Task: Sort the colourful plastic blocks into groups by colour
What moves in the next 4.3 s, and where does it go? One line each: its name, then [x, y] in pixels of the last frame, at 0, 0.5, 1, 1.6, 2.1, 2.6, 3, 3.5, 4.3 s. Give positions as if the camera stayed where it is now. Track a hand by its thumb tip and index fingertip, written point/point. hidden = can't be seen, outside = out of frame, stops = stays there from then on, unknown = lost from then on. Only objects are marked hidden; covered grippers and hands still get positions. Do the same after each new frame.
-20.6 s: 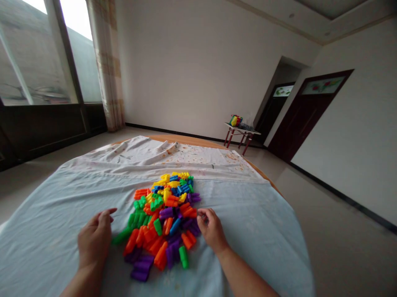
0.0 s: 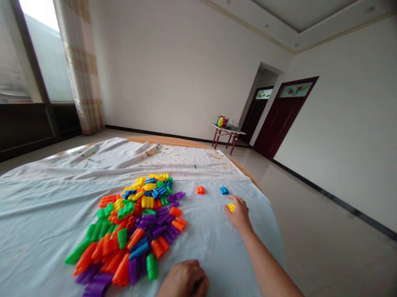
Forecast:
orange ridged block: [176, 212] [175, 212] [193, 219] [197, 213] [200, 189] stops
purple ridged block: [179, 196] [179, 196] [179, 196] [179, 196] [179, 196] [179, 196] [178, 198] [190, 216] [204, 212]
right hand: [226, 206]/[226, 198] [179, 217]/[176, 209] [196, 212]/[190, 208] [198, 218]/[194, 206] [204, 192]/[201, 183] [199, 193]/[193, 185] [181, 199]/[175, 195] [192, 210]/[186, 206] [208, 218]/[202, 205]

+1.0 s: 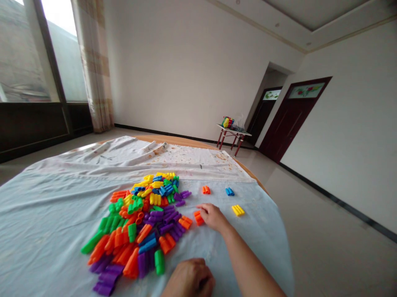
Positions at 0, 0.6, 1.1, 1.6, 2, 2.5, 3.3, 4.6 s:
orange ridged block: [199, 218] [203, 213] [206, 189] stops
purple ridged block: [185, 195] [185, 195] [185, 195] [185, 195] [185, 196] [197, 215] [211, 211] [208, 216]
right hand: [202, 211]/[196, 207] [204, 217]/[200, 205] [210, 192]/[207, 183] [205, 192]/[199, 184] [188, 198]/[182, 193] [199, 209]/[193, 205] [214, 218]/[209, 204] [212, 221]/[206, 209]

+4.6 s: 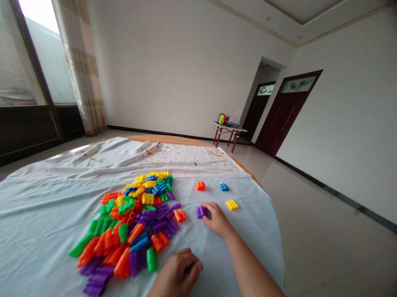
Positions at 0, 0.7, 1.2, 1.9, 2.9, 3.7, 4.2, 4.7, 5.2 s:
orange two-tube block: [180, 215] [180, 215] [180, 215] [181, 228] [201, 196] [201, 198] [200, 197] [196, 196] [195, 197]
orange ridged block: [202, 184] [202, 184] [202, 184] [202, 184] [202, 184] [193, 185] stops
left hand: [201, 263]/[193, 283] [200, 269]/[193, 285] [200, 272]/[189, 285] [200, 271]/[189, 284] [201, 272]/[188, 281] [201, 274]/[187, 280] [200, 271]/[188, 280] stops
right hand: [206, 217]/[199, 206] [198, 214]/[193, 208] [181, 218]/[175, 212] [183, 230]/[180, 219] [202, 192]/[203, 191] [196, 183]/[196, 184] [200, 191]/[203, 188] [196, 196]/[199, 191] [199, 207]/[201, 205]

